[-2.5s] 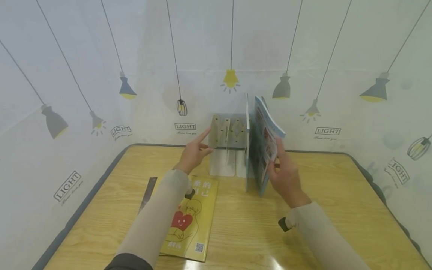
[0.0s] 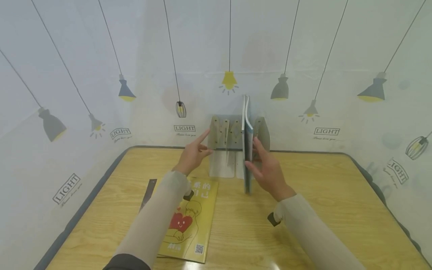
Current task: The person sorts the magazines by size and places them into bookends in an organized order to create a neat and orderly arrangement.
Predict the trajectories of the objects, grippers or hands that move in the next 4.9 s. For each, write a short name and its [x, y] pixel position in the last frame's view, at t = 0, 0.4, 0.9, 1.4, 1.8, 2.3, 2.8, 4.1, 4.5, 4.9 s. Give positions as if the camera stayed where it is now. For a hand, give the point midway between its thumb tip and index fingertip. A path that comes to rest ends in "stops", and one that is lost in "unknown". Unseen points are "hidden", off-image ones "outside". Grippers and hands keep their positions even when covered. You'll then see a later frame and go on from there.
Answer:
left hand: [212, 140] [212, 141] [210, 146] [208, 153] [201, 159] [191, 168] [183, 177] [177, 186] stops
right hand: [250, 150] [256, 148] [259, 147] [261, 145] [262, 147] [264, 148] [263, 147] [263, 143] stops

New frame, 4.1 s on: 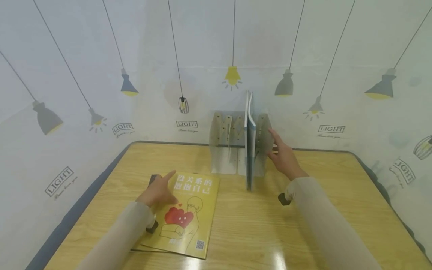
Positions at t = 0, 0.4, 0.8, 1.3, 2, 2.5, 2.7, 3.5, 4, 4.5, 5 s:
yellow magazine with red heart: [184, 213] [184, 213] [184, 213] [184, 213] [184, 213] [185, 212] [185, 210] [196, 205] [205, 194] [208, 181] [209, 172]
left hand: [179, 183] [179, 183] [178, 183] [177, 184] [178, 184] [178, 183] [178, 180] [181, 173] [184, 167] [183, 160] [185, 157]

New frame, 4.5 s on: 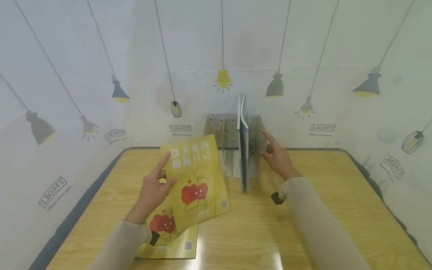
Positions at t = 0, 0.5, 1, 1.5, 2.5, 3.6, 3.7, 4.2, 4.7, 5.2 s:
yellow magazine with red heart: [196, 183] [196, 174] [196, 165] [198, 160] [200, 153] [204, 148] [203, 146] [202, 141] stops
left hand: [176, 164] [178, 160] [181, 155] [184, 153] [190, 149] [195, 146] [197, 146] [198, 143] [198, 142] [197, 147]

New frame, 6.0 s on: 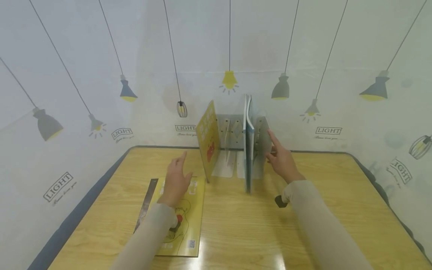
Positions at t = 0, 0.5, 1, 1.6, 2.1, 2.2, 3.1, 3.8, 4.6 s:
left hand: [191, 161] [177, 169] [173, 182] [168, 184] [166, 183] [166, 183] [166, 183] [164, 187] [160, 184]

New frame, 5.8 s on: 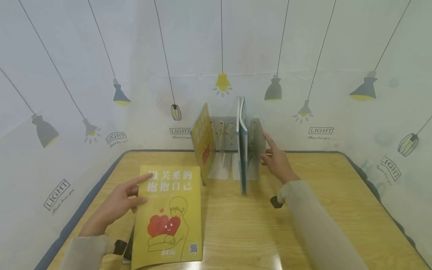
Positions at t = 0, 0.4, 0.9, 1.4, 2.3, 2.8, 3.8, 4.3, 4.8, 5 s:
yellow magazine with red heart: [169, 214] [175, 209] [183, 197] [191, 188] [192, 172] [193, 166] [196, 162] [199, 158] [200, 155] [200, 154]
left hand: [155, 183] [162, 178] [166, 171] [172, 166] [177, 162] [181, 159] [186, 157] [188, 155] [189, 152] [191, 151]

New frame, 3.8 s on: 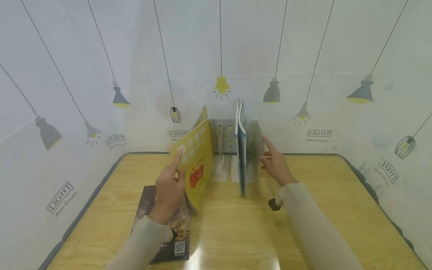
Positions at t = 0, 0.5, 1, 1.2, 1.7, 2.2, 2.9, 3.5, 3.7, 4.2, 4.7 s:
yellow magazine with red heart: [195, 164] [198, 160] [199, 157] [199, 155] [200, 151] [201, 150] [203, 147] stops
left hand: [185, 159] [187, 156] [188, 154] [190, 153] [192, 149] [193, 146] [193, 145] [194, 148] [196, 150] [187, 159] [179, 165]

